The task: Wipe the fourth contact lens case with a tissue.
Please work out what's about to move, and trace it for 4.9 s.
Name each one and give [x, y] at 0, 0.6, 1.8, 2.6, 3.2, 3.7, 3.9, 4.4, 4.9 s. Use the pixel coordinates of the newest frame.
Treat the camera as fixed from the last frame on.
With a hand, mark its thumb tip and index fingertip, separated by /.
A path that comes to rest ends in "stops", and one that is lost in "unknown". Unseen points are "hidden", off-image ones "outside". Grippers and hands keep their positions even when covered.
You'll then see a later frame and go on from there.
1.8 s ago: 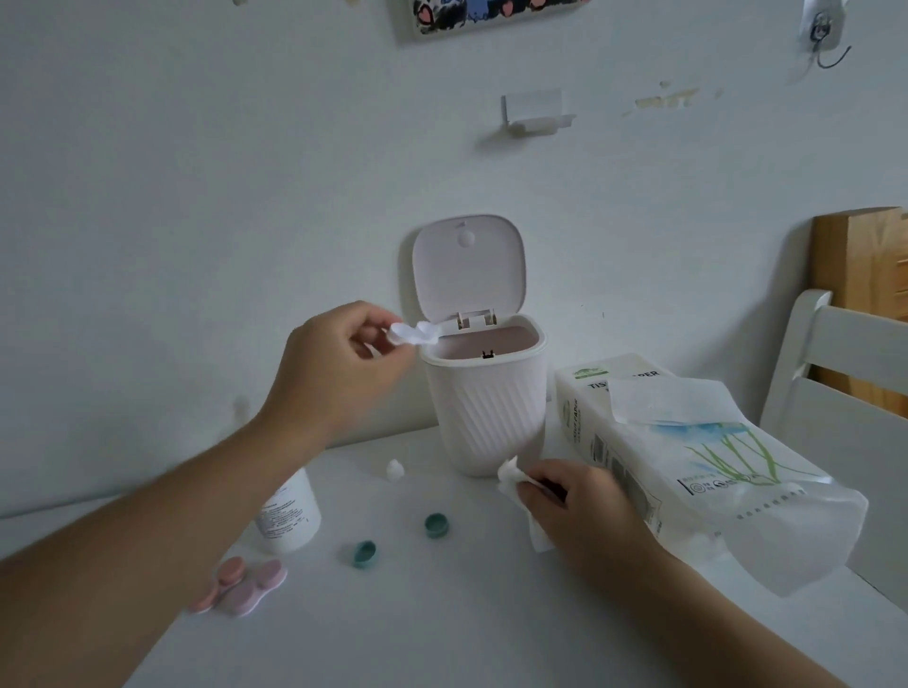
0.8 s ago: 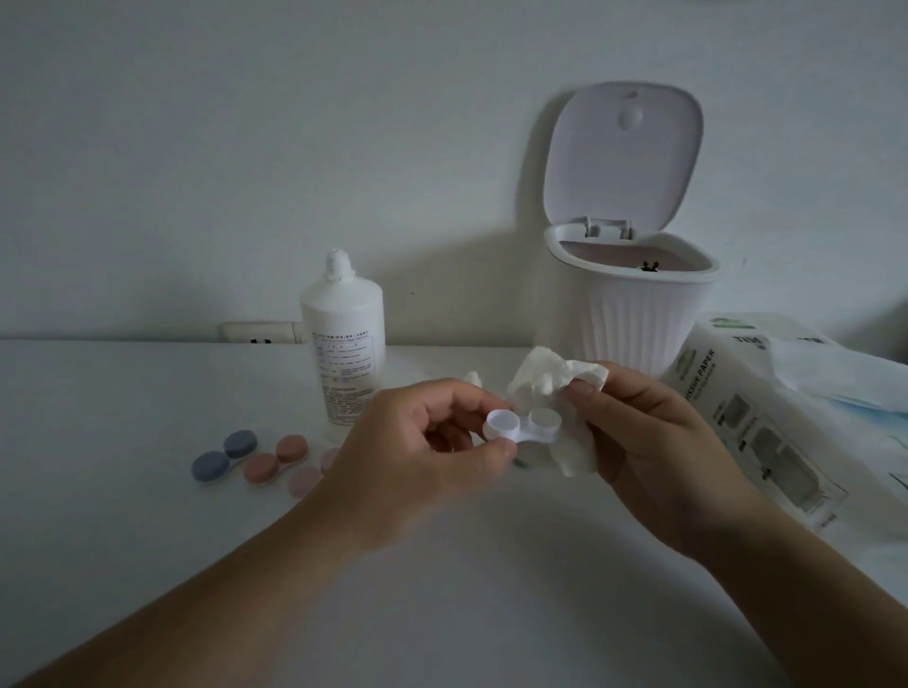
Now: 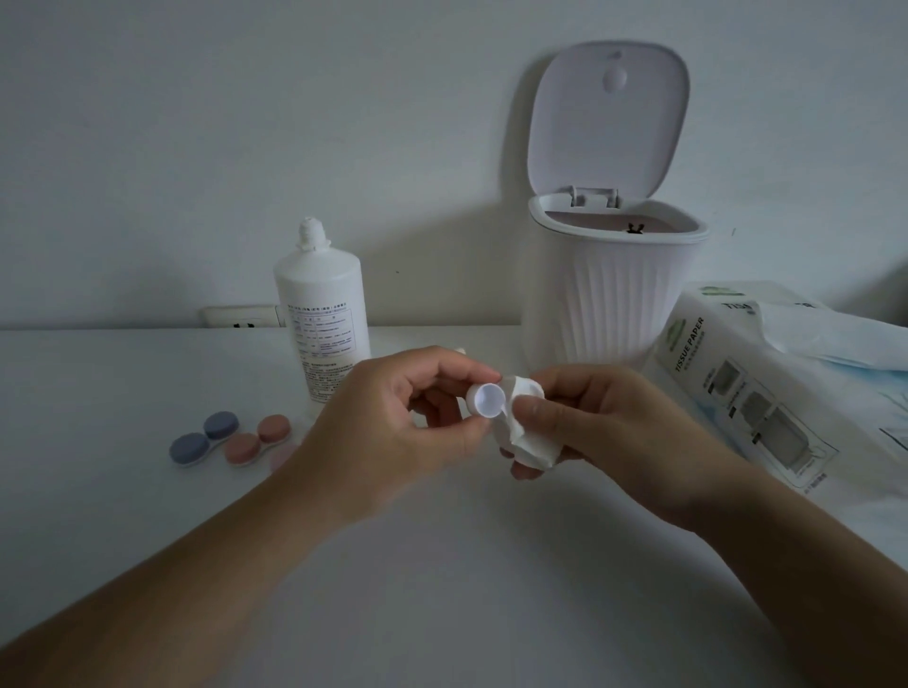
white contact lens case base: [501, 403] [497, 401] [498, 415] [489, 409] [495, 411] [472, 390] [476, 391] [502, 411] [499, 414]
crumpled white tissue: [528, 424] [525, 433] [527, 457] [532, 387] [526, 411] [531, 404] [526, 395] [534, 426] [533, 441]
left hand: [489, 420]/[500, 385] [492, 403]/[487, 371] [489, 429]/[493, 396] [483, 408]/[508, 362] [496, 415]/[478, 376] [495, 412]/[492, 366] [496, 416]/[496, 369] [507, 425]/[502, 385] [499, 428]/[508, 384]
right hand: [518, 402]/[499, 416] [520, 408]/[497, 432] [506, 428]/[513, 457] [546, 367]/[516, 370] [518, 390]/[500, 414] [536, 369]/[511, 397] [549, 361]/[511, 384] [520, 398]/[512, 429] [515, 415]/[517, 447]

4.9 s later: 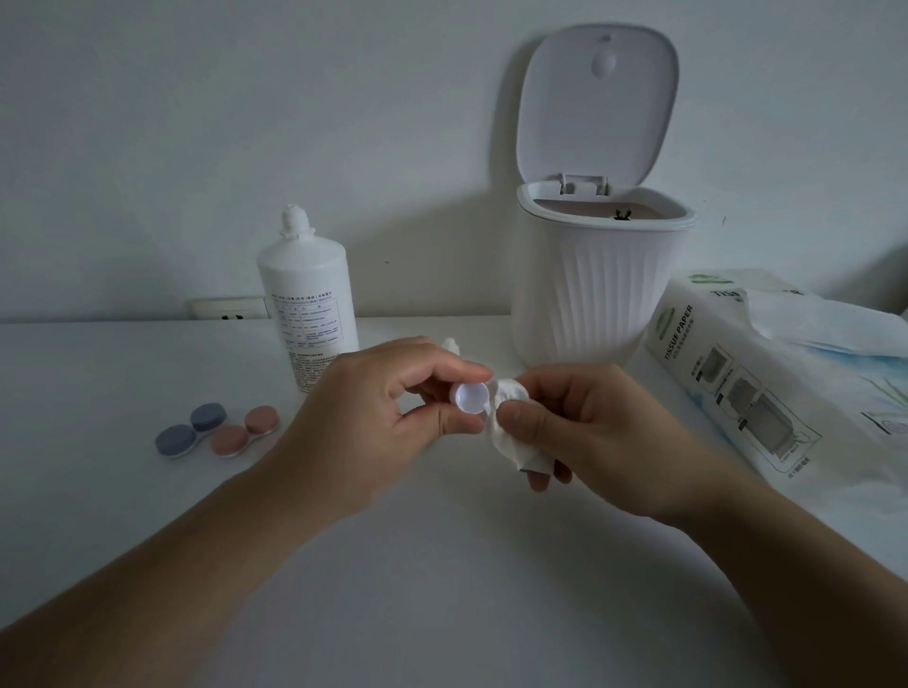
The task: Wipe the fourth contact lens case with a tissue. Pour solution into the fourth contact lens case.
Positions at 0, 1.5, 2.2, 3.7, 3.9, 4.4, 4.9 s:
white contact lens case base: [484, 401] [468, 378] [492, 400] [487, 403] [491, 385] [465, 375] [465, 394]
white lens solution bottle: [309, 302] [309, 302] [309, 302] [320, 313] [328, 303] [350, 327] [364, 348]
left hand: [484, 416]/[493, 372] [475, 397]/[461, 369] [489, 417]/[484, 393] [351, 348]/[319, 283] [363, 356]/[322, 264] [364, 383]/[343, 280] [354, 387]/[362, 308]
right hand: [501, 402]/[503, 434] [576, 378]/[554, 396] [505, 414]/[487, 386] [496, 422]/[490, 399] [507, 407]/[494, 371] [478, 393]/[467, 362] [474, 413]/[465, 371]

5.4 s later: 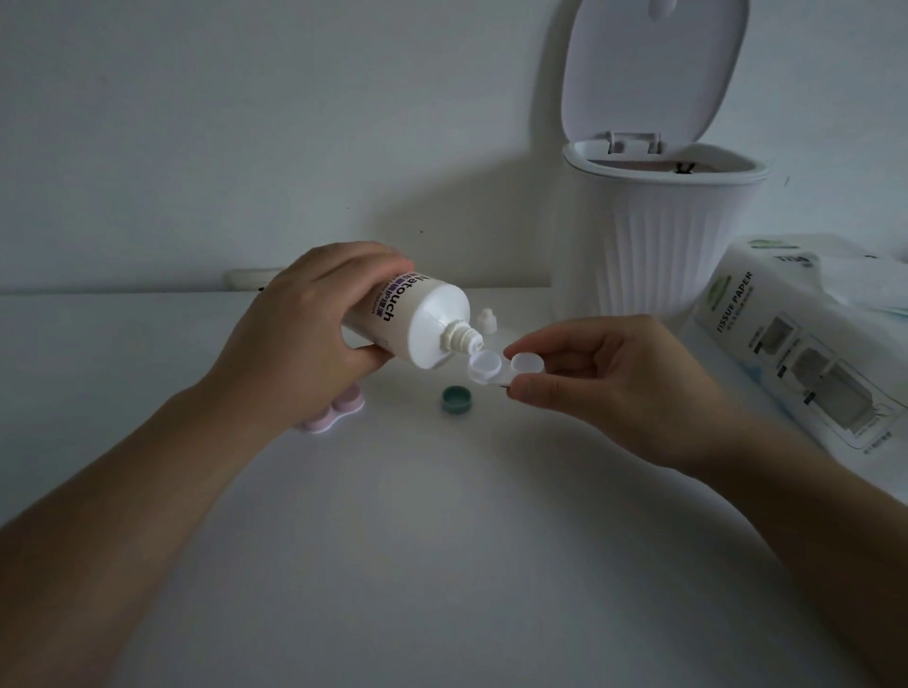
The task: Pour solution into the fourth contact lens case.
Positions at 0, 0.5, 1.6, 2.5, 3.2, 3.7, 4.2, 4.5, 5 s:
white contact lens case base: [505, 369] [504, 374] [500, 378] [501, 369] [503, 362] [504, 361] [502, 367] [505, 358] [502, 400]
white lens solution bottle: [400, 312] [402, 309] [396, 298] [394, 287] [394, 285] [393, 284] [395, 286] [400, 289] [386, 288]
left hand: [374, 345]/[398, 269] [363, 345]/[395, 268] [366, 347]/[405, 269] [372, 319]/[396, 253] [365, 328]/[391, 252] [362, 326]/[390, 250] [372, 318]/[398, 253] [375, 332]/[390, 250] [380, 344]/[372, 252]
right hand: [514, 386]/[504, 358] [509, 390]/[504, 366] [505, 395]/[500, 367] [508, 385]/[500, 361] [509, 380]/[504, 359] [509, 377]/[504, 357] [507, 382]/[502, 359] [511, 373]/[506, 353] [526, 412]/[496, 380]

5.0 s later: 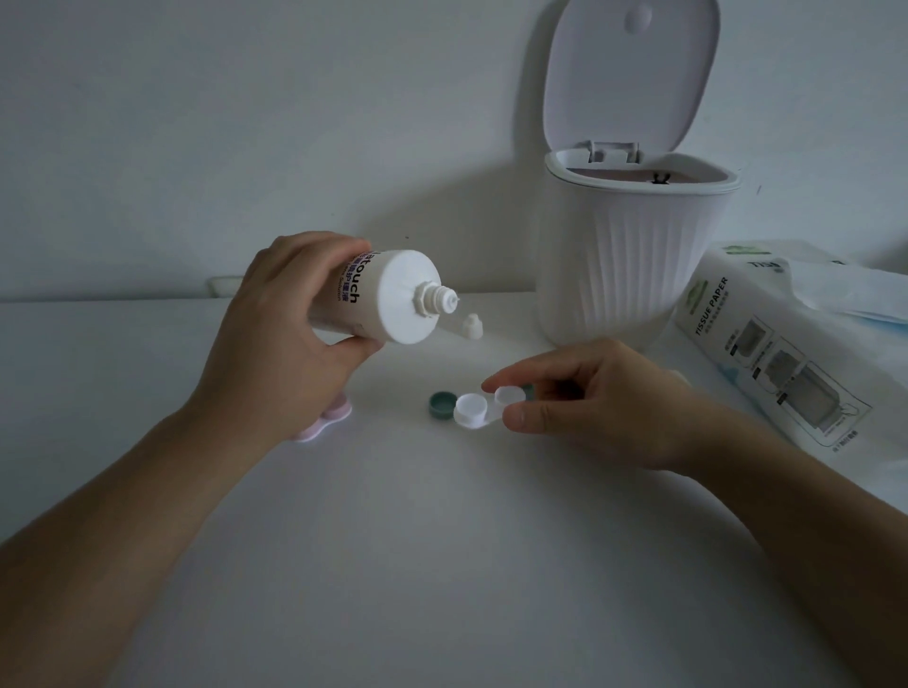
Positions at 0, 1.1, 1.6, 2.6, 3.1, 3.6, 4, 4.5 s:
white contact lens case base: [490, 406] [486, 443] [473, 442] [470, 431] [483, 405] stops
white lens solution bottle: [373, 295] [371, 296] [378, 300] [374, 313] [390, 328] [389, 322] stops
left hand: [367, 351]/[359, 259] [367, 347]/[357, 260] [373, 349]/[365, 262] [367, 353]/[370, 271] [357, 372]/[392, 292] [360, 366]/[399, 293] [365, 358]/[399, 291] [362, 351]/[398, 290]
right hand: [512, 417]/[483, 386] [507, 440]/[532, 415] [494, 427]/[494, 430] [482, 452]/[478, 427] [499, 421]/[492, 406] stops

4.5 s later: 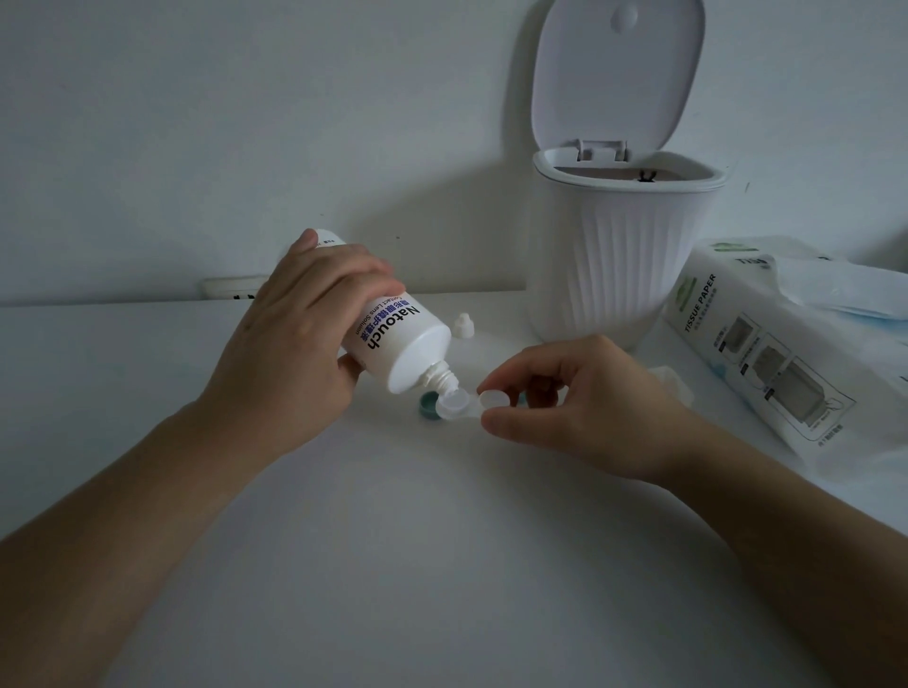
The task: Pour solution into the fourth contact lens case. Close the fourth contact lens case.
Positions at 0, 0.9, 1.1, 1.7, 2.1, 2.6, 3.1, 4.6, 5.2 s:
white lens solution bottle: [377, 321] [378, 318] [377, 320] [376, 318] [369, 303] [331, 288] [328, 276] stops
left hand: [352, 352]/[387, 290] [353, 350]/[389, 289] [351, 348]/[390, 292] [359, 361]/[380, 280] [378, 354]/[368, 268] [363, 306]/[325, 265] [367, 294]/[265, 204] [456, 419]/[455, 397] [460, 427]/[459, 401]
right hand: [485, 418]/[484, 403] [484, 413]/[487, 399] [484, 416]/[483, 400] [488, 406]/[490, 394] [492, 397]/[490, 391] [491, 404]/[490, 393] [493, 401]/[492, 390] [521, 348]/[515, 349] [502, 398]/[510, 390]

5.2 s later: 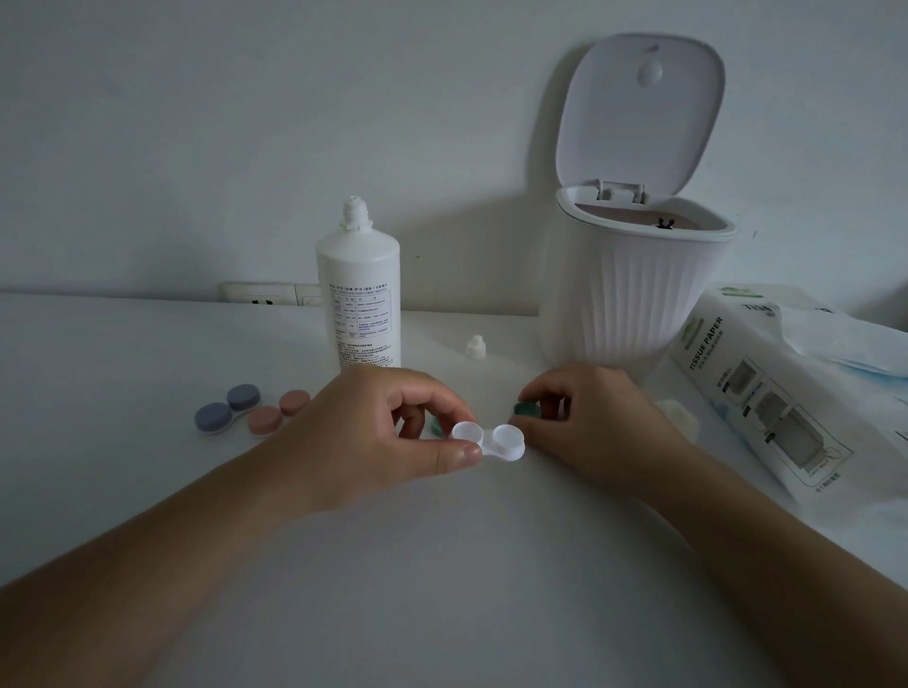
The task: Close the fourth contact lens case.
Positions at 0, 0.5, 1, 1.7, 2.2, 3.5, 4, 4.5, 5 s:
white contact lens case base: [488, 440] [484, 438] [477, 423] [478, 425] [478, 426] [478, 423] [478, 418] [478, 417] [497, 406]
teal lens case cap: [526, 411] [535, 376] [499, 416] [499, 423] [499, 425] [499, 421] [498, 415] [500, 414] [517, 401]
left hand: [477, 449]/[475, 423] [475, 447]/[475, 424] [465, 435]/[463, 406] [467, 434]/[467, 408] [467, 433]/[467, 407] [471, 434]/[466, 411] [472, 429]/[470, 407] [475, 432]/[467, 409] [466, 458]/[479, 405]
right hand: [512, 422]/[520, 414] [524, 391]/[533, 372] [507, 434]/[479, 386] [489, 458]/[481, 392] [495, 451]/[478, 390] [488, 444]/[497, 409] [492, 438]/[481, 402] [499, 434]/[481, 399] [518, 416]/[500, 395]

